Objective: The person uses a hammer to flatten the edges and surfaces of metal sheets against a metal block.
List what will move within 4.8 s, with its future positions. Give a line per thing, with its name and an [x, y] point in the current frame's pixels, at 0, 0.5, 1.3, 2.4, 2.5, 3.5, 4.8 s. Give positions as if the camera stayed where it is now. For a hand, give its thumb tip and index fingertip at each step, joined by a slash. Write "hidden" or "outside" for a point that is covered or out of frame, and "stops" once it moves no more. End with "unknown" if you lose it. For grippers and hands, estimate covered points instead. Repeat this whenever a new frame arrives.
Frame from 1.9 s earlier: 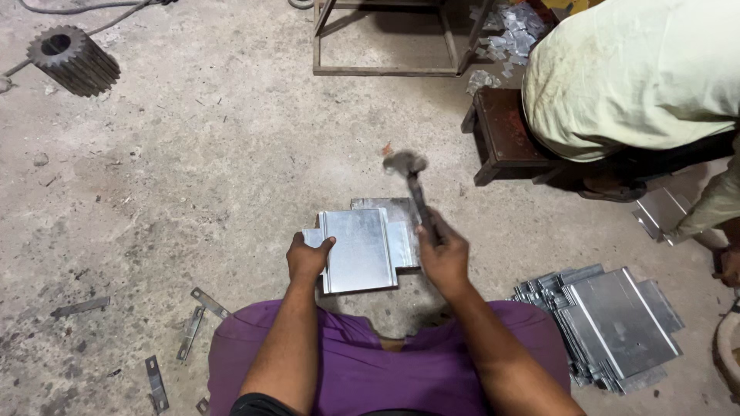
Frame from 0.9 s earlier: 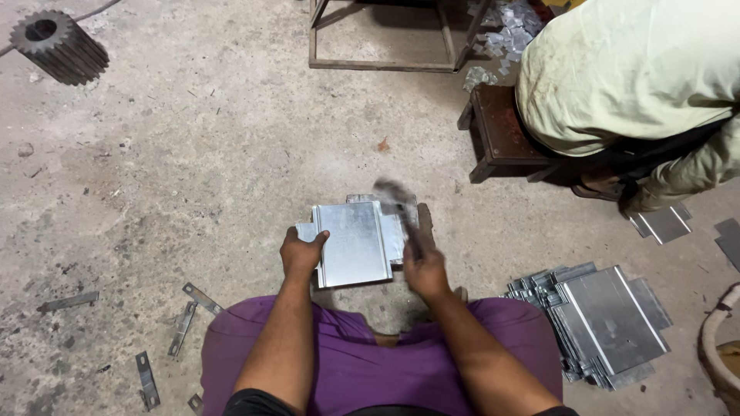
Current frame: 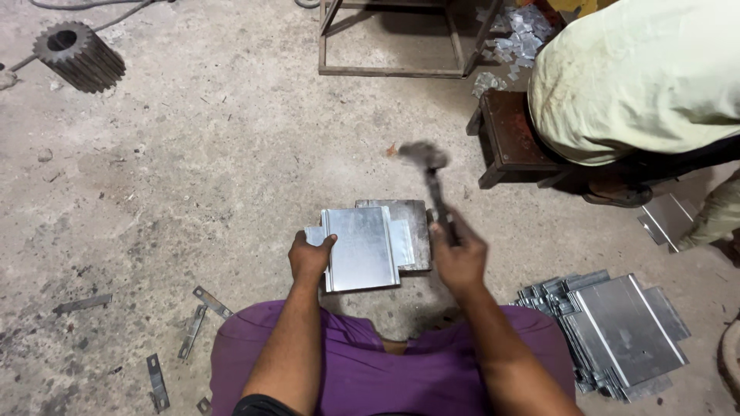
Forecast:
ball-peen hammer: [437, 193] [406, 226] [433, 185] [403, 237] [412, 210] [445, 233] [431, 240]
left hand: [334, 238]/[303, 233] [331, 236]/[304, 233] [326, 236]/[295, 225] [323, 237]/[301, 234] [320, 236]/[299, 233] [316, 231]/[303, 231] [328, 237]/[301, 234]
right hand: [436, 228]/[447, 208] [416, 250]/[422, 231] [433, 225]/[441, 203] [412, 258]/[417, 241] [417, 236]/[427, 216] [433, 250]/[440, 238] [423, 258]/[430, 240]

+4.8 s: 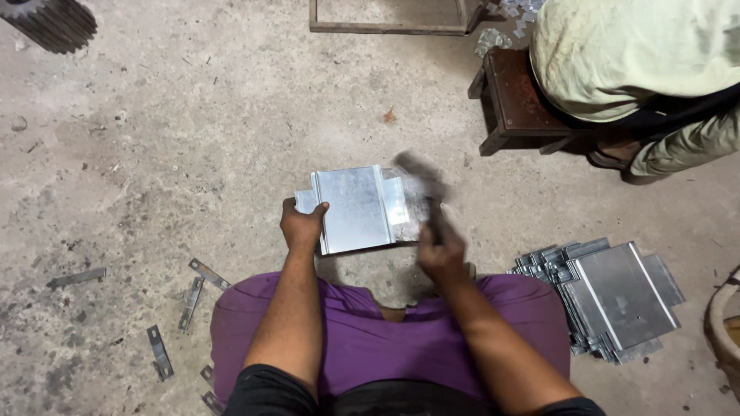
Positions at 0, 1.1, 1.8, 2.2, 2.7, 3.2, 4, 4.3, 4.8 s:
ball-peen hammer: [434, 207] [496, 160] [487, 194] [417, 185] [404, 217] [425, 207] [417, 206] [509, 206] [437, 182]
left hand: [326, 204]/[298, 201] [324, 204]/[297, 200] [323, 203]/[293, 199] [320, 204]/[293, 201] [320, 202]/[291, 199] [318, 200]/[290, 198] [315, 202]/[291, 201] [309, 201]/[289, 199] [302, 199]/[286, 197]
right hand: [425, 226]/[432, 207] [473, 200]/[476, 188] [454, 210]/[466, 190] [423, 218]/[427, 196] [413, 243]/[421, 224] [420, 235]/[425, 222] [420, 236]/[424, 219] [470, 220]/[481, 203] [436, 218]/[444, 200]

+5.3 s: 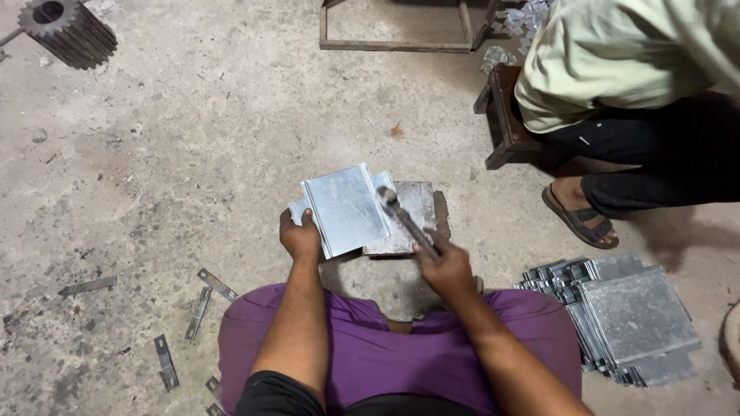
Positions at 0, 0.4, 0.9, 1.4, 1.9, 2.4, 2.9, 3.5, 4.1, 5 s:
ball-peen hammer: [409, 224] [453, 231] [484, 196] [416, 200] [418, 222] [406, 246] [442, 234] [453, 232] [452, 231] [431, 229]
right hand: [419, 254]/[424, 236] [442, 242]/[449, 226] [467, 228]/[475, 209] [422, 231]/[426, 212] [424, 251]/[428, 237] [416, 260]/[417, 247] [430, 251]/[432, 239] [437, 248]/[440, 232] [437, 249]/[439, 240] [429, 255]/[431, 244]

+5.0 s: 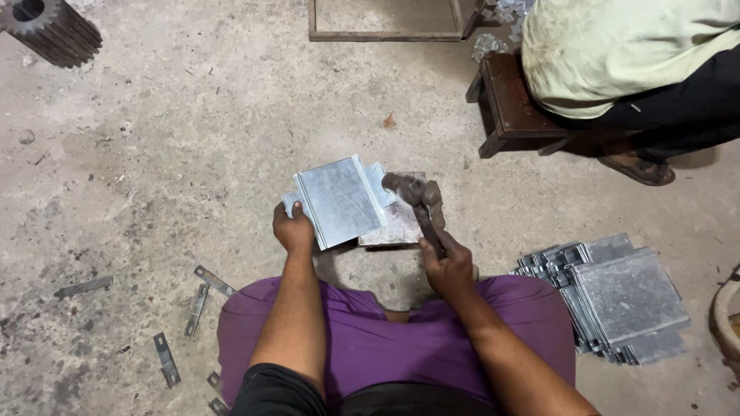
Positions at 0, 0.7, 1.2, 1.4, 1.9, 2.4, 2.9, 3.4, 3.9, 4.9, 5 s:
ball-peen hammer: [423, 217] [432, 226] [446, 230] [449, 228] [440, 213] [514, 175] [439, 154] [413, 189] [406, 210] [496, 180] [447, 198]
tabbed metal sheet: [340, 202] [344, 200] [372, 212] [368, 217] [369, 225] [356, 226] stops
left hand: [296, 204]/[288, 203] [312, 203]/[308, 202] [311, 233]/[325, 199] [317, 241]/[314, 204] [341, 218]/[329, 219] [337, 220]/[304, 223] stops
right hand: [421, 244]/[424, 232] [432, 234]/[428, 243] [443, 229]/[437, 236] [443, 231]/[438, 238] [435, 233]/[435, 235] [485, 201]/[492, 188] [438, 191]/[448, 169] [421, 215]/[430, 191] [419, 225]/[422, 204] [467, 199]/[475, 187] [437, 219]/[443, 202]

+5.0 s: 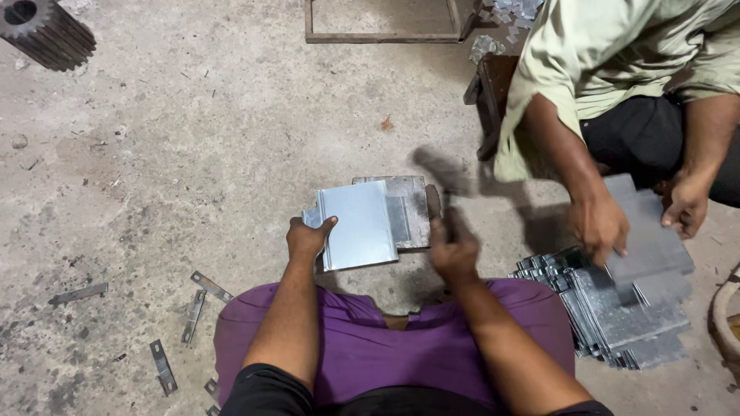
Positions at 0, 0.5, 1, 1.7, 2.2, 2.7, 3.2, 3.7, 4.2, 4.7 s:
ball-peen hammer: [447, 203] [495, 181] [497, 166] [477, 195] [468, 177] [442, 181] [411, 212] [408, 233] [427, 224] [453, 211]
right hand: [438, 225]/[443, 207] [469, 208]/[476, 192] [478, 209]/[489, 187] [454, 218]/[463, 201] [455, 212]/[460, 195] [438, 218]/[439, 198] [418, 238]/[422, 219] [414, 252]/[420, 237] [425, 246]/[426, 227] [441, 230]/[447, 214]

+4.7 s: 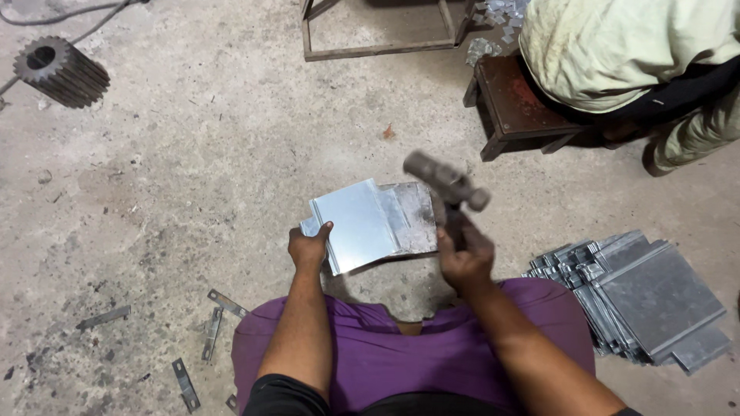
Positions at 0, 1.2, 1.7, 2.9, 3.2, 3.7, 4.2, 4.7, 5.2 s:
ball-peen hammer: [452, 211] [442, 218] [452, 207] [432, 229] [422, 216] [417, 234] [426, 241] [416, 247] [417, 228]
tabbed metal sheet: [354, 226] [349, 225] [349, 222] [344, 221] [344, 220] [343, 220] [343, 217] [342, 219] [337, 218]
left hand: [331, 225]/[303, 234] [324, 224]/[299, 232] [324, 222]/[298, 230] [318, 223]/[297, 231] [318, 223]/[296, 232] [317, 223]/[295, 231] [316, 219]/[294, 227] [316, 222]/[292, 230] [306, 225]/[288, 230]
right hand: [442, 231]/[447, 215] [436, 240]/[441, 228] [442, 231]/[445, 216] [427, 247]/[432, 233] [429, 243]/[434, 230] [425, 259]/[427, 250] [425, 259]/[429, 252] [424, 265]/[429, 259] [423, 252]/[427, 247]

